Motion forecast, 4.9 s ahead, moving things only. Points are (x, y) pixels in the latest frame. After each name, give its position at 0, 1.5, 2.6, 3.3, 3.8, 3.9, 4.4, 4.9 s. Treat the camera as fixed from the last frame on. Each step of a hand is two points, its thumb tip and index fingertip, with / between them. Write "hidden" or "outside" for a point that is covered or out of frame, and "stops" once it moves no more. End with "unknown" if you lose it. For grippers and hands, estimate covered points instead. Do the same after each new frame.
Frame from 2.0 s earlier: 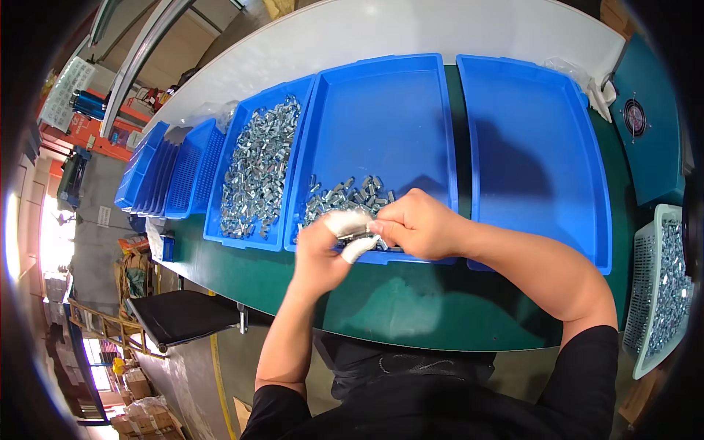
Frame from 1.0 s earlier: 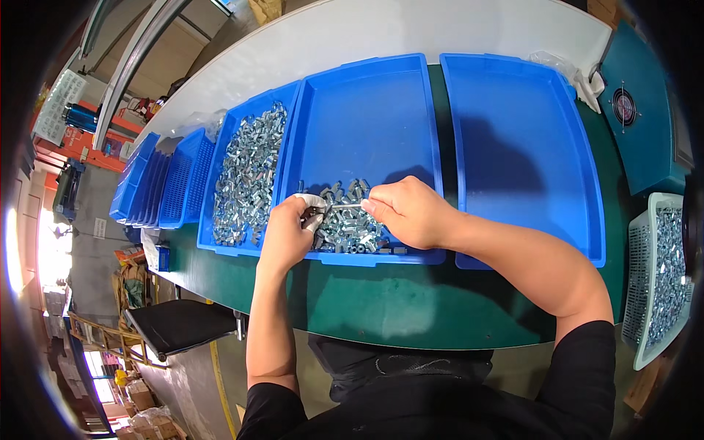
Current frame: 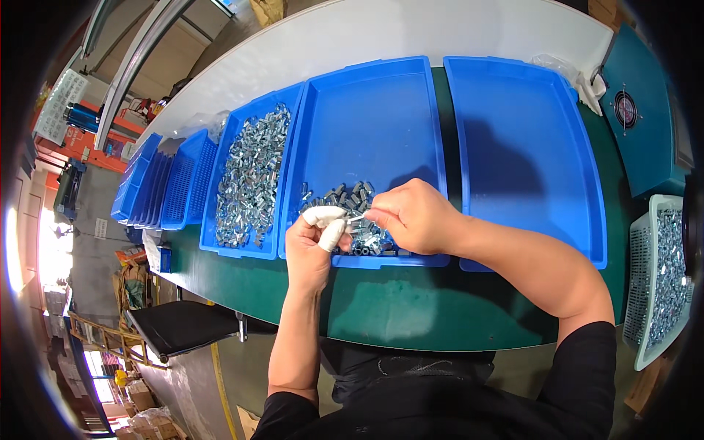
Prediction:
thin metal rod: (357, 218) (351, 207) (349, 229) (350, 208) stops
small metal sleeve: hidden (322, 201) (360, 228) hidden hidden hidden hidden hidden
small metal sleeve: hidden hidden hidden hidden hidden (335, 218) (320, 209) (334, 212)
left hand: (346, 224)/(344, 212) (324, 207)/(322, 195) (357, 232)/(352, 221) (339, 217)/(340, 202) (333, 225)/(332, 214) (335, 225)/(331, 214) (310, 212)/(313, 196) (330, 212)/(322, 205)
right hand: (370, 213)/(392, 221) (373, 202)/(390, 219) (369, 224)/(386, 240) (373, 203)/(383, 220) (373, 204)/(389, 220) (373, 203)/(389, 220) (372, 208)/(390, 222) (374, 203)/(386, 218)

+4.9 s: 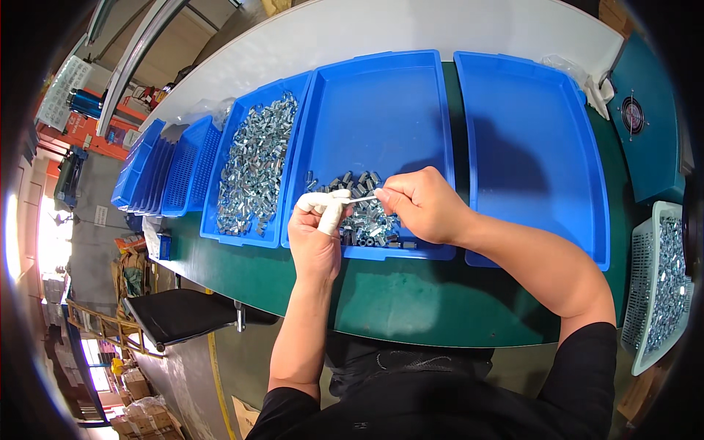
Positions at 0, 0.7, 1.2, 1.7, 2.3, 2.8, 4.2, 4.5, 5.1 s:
thin metal rod: (362, 199) (364, 221) (359, 200) (360, 196) (369, 216) (357, 226) (360, 201) (364, 212) (357, 224)
small metal sleeve: (340, 201) (361, 222) hidden hidden hidden hidden hidden hidden hidden
small metal sleeve: hidden hidden hidden (338, 201) (364, 217) (367, 223) hidden hidden hidden
small metal sleeve: hidden hidden hidden hidden hidden hidden (342, 205) (353, 213) (363, 222)
left hand: (336, 202)/(328, 194) (362, 225)/(356, 216) (287, 204)/(278, 192) (342, 208)/(338, 198) (365, 225)/(365, 208) (363, 228)/(356, 209) (349, 211)/(340, 196) (362, 220)/(355, 203) (365, 226)/(358, 216)
right hand: (381, 194)/(392, 210) (372, 212)/(395, 234) (376, 188)/(393, 214) (378, 189)/(396, 210) (375, 213)/(396, 222) (372, 211)/(393, 231) (377, 192)/(394, 214) (375, 204)/(393, 223) (370, 216)/(390, 233)

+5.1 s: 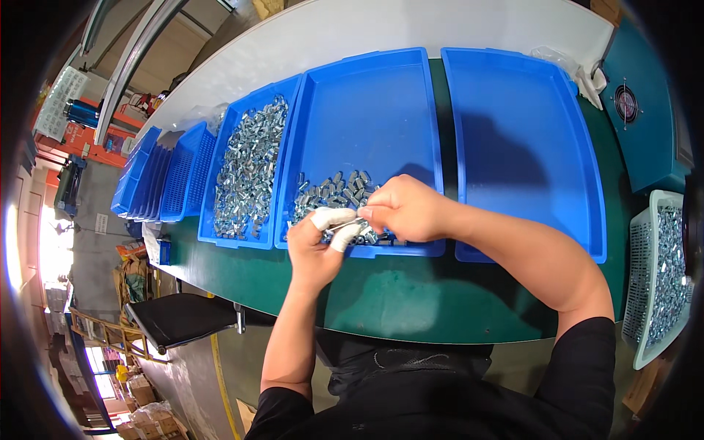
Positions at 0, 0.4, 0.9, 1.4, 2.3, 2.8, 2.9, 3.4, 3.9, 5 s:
thin metal rod: (348, 223) (344, 197) (346, 196) (347, 193) (358, 203) (353, 216) (353, 215) (349, 217) (351, 191) (354, 202)
left hand: (356, 226)/(349, 215) (249, 198)/(245, 193) (320, 194)/(321, 184) (327, 194)/(326, 186) (343, 209)/(342, 199) (357, 218)/(346, 204) (359, 217)/(348, 200) (361, 216)/(357, 208) (282, 192)/(275, 180) (338, 205)/(337, 198)
right hand: (360, 215)/(381, 232) (364, 195)/(386, 208) (365, 191)/(387, 205) (368, 190)/(387, 204) (372, 196)/(393, 204) (364, 210)/(382, 227) (364, 206)/(385, 227) (363, 206)/(383, 227) (366, 181)/(384, 205) (369, 193)/(389, 206)

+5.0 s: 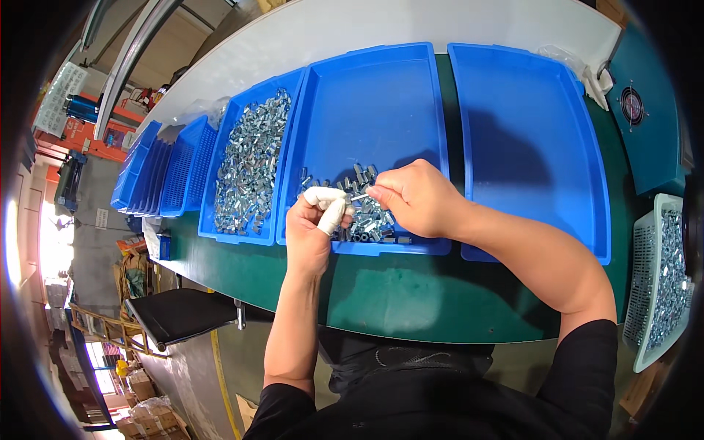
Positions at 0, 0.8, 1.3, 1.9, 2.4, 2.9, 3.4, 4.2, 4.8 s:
thin metal rod: (360, 197) (356, 195) (355, 186) (359, 193) (365, 208) (355, 202) (362, 159) (357, 171) (358, 190)
small metal sleeve: hidden hidden hidden (343, 195) (360, 205) hidden hidden hidden hidden
left hand: (343, 200)/(342, 192) (313, 199)/(316, 196) (333, 189)/(332, 179) (343, 201)/(342, 184) (363, 215)/(359, 194) (325, 208)/(320, 202) (348, 186)/(359, 163) (338, 176)/(335, 170) (333, 197)/(335, 184)
right hand: (375, 189)/(395, 201) (372, 188)/(393, 212) (372, 175)/(390, 202) (374, 184)/(394, 203) (372, 206)/(389, 217) (371, 192)/(391, 210) (380, 153)/(393, 184) (376, 164)/(392, 192) (376, 181)/(392, 200)

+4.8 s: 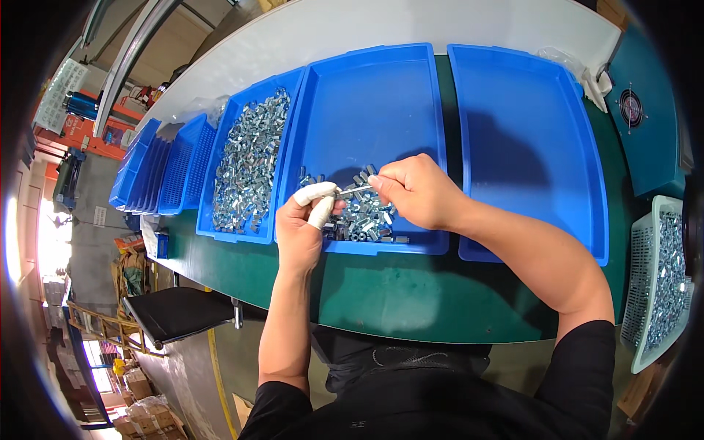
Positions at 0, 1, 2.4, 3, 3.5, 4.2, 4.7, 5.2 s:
thin metal rod: (356, 189) (353, 211) (353, 179) (361, 201) (355, 207) (350, 197) (353, 195) (357, 196)
small metal sleeve: (336, 194) (361, 209) hidden hidden hidden hidden hidden hidden
small metal sleeve: hidden hidden (324, 186) (353, 203) (357, 206) hidden hidden hidden
left hand: (331, 197)/(333, 183) (361, 211)/(356, 200) (312, 182)/(317, 176) (349, 203)/(348, 196) (351, 206)/(349, 200) (292, 175)/(297, 160) (329, 194)/(324, 185) (340, 201)/(339, 190)
right hand: (374, 181)/(390, 199) (365, 200)/(387, 222) (374, 171)/(393, 191) (369, 198)/(390, 206) (367, 198)/(388, 218) (369, 188)/(392, 205) (371, 185)/(396, 202) (373, 190)/(395, 203)

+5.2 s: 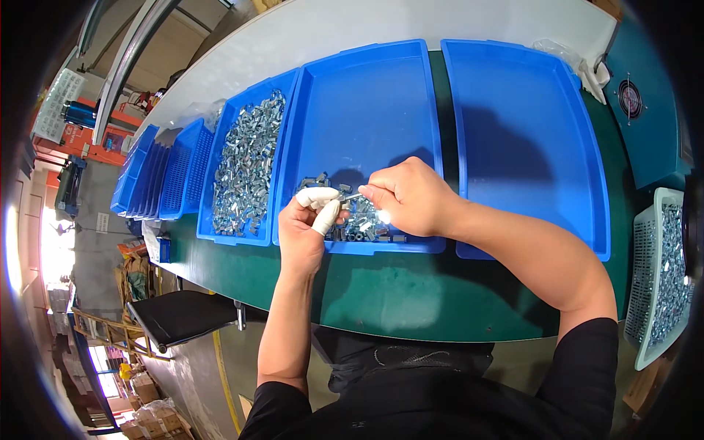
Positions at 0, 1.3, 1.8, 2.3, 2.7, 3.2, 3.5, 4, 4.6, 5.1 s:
thin metal rod: (352, 197) (346, 185) (348, 192) (355, 190) (352, 191) (348, 205) (344, 209) (346, 182) (346, 180) (348, 191)
small metal sleeve: hidden hidden (326, 193) (341, 193) (338, 193) (356, 203) (358, 204) hidden hidden hidden
small metal sleeve: hidden hidden hidden hidden hidden hidden hidden hidden (327, 177) (329, 195)
left hand: (335, 202)/(334, 191) (305, 183)/(312, 168) (322, 192)/(323, 182) (337, 193)/(334, 187) (335, 190)/(334, 188) (355, 204)/(350, 201) (358, 208)/(350, 201) (270, 191)/(261, 181) (323, 184)/(322, 177) (328, 201)/(325, 189)
right hand: (368, 190)/(391, 202) (363, 176)/(381, 201) (367, 183)/(381, 200) (369, 189)/(383, 195) (370, 189)/(385, 196) (366, 195)/(385, 211) (362, 200)/(382, 220) (368, 180)/(384, 196) (370, 176)/(382, 193) (369, 183)/(383, 198)

